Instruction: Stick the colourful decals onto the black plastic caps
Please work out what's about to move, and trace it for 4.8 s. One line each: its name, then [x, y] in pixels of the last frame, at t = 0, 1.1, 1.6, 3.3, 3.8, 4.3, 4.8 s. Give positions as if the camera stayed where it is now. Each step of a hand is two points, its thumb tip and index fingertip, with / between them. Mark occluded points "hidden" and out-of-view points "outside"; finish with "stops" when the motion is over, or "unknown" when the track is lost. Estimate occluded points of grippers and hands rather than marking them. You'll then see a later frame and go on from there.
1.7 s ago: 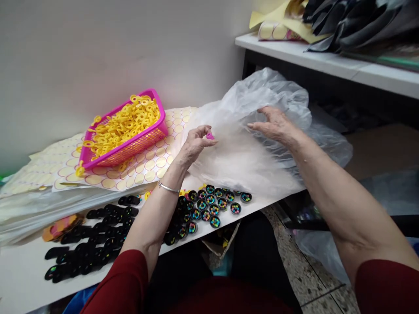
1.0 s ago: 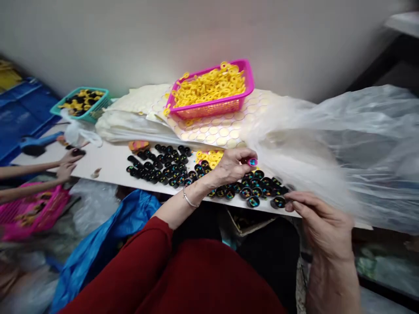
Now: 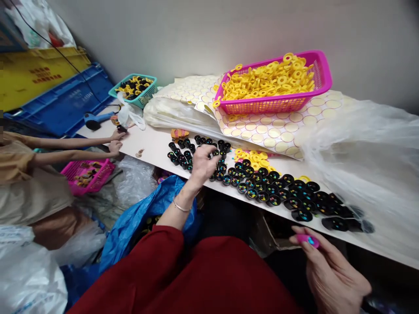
small pink plastic cap: [308, 241] [297, 224] [285, 213] [303, 222] [286, 233] [276, 228] [270, 223]
black plastic cap: hidden [220, 137] [264, 203] [240, 202] [162, 160] [168, 149] [173, 146]
left hand: [227, 163]/[225, 157] [221, 141]/[220, 137] [272, 215]/[270, 202] [247, 214]/[242, 197] [169, 159]/[164, 157] [171, 153]/[170, 148] [171, 142]/[169, 138]
right hand: [296, 235]/[304, 224] [289, 224]/[292, 217] [282, 216]/[280, 208] [296, 224]/[301, 216] [281, 237]/[284, 228] [271, 230]/[276, 224] [267, 227]/[270, 221]

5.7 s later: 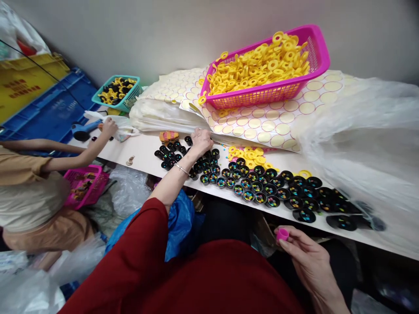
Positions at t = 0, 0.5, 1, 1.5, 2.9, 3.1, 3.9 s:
small pink plastic cap: [283, 235] [283, 235] [333, 211] [263, 148] hidden [239, 139] hidden
left hand: [209, 141]/[210, 140] [215, 151]/[215, 153] [220, 135]/[223, 135] [223, 126]/[225, 129] [220, 136]/[222, 132] [227, 140]/[229, 139] [198, 150]/[200, 152]
right hand: [281, 239]/[281, 228] [282, 240]/[282, 228] [334, 211]/[330, 203] [265, 152]/[260, 152] [242, 146]/[239, 147] [235, 145]/[236, 143] [228, 151]/[227, 153]

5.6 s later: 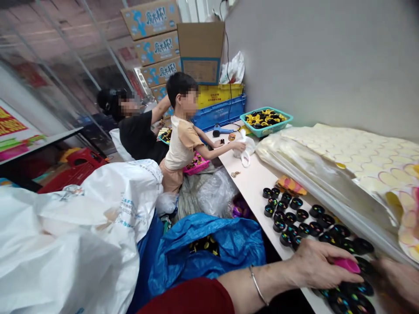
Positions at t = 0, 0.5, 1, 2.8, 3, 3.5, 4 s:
small pink plastic cap: [346, 265] [363, 270] [366, 280] outside outside outside outside
left hand: [387, 280]/[362, 262] [414, 310]/[389, 281] [397, 295]/[385, 282] outside outside outside outside

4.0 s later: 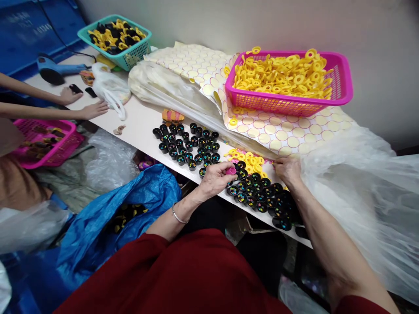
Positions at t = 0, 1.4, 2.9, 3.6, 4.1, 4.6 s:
small pink plastic cap: [230, 170] [231, 177] [216, 166] [222, 169] stops
left hand: [240, 177]/[237, 170] [238, 182]/[236, 178] [224, 170]/[222, 166] stops

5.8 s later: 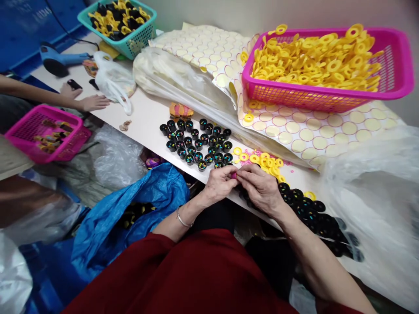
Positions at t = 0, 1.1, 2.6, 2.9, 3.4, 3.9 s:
small pink plastic cap: [234, 175] [236, 175] [239, 225] [233, 217] [232, 204] [261, 215]
left hand: [240, 181]/[241, 174] [247, 180]/[240, 174] [251, 245]/[243, 221] [246, 232]/[237, 214] [242, 214]/[235, 200] [267, 224]/[255, 196]
right hand: [239, 178]/[232, 179] [255, 152]/[255, 154] [290, 178]/[285, 174] [266, 157]/[268, 157] [270, 154]/[268, 155] [264, 224]/[260, 215]

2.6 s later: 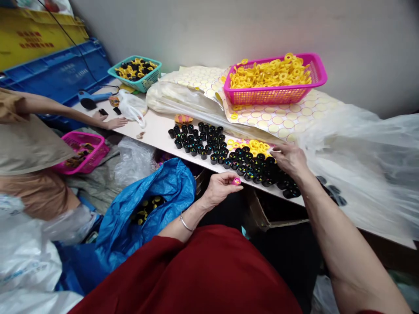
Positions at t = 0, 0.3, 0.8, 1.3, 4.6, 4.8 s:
small pink plastic cap: [236, 181] [232, 179] [230, 174] [252, 173] [277, 186] [282, 174]
black plastic cap: hidden hidden hidden hidden [235, 127] [254, 151]
left hand: [246, 190]/[240, 182] [242, 185]/[235, 180] [238, 177]/[232, 173] [257, 178]/[247, 166] [236, 132]/[239, 126] [254, 156]/[260, 149]
right hand: [272, 151]/[270, 152] [253, 143]/[256, 145] [255, 140]/[255, 143] [253, 174]/[250, 171] [274, 186]/[277, 179] [277, 177]/[281, 169]

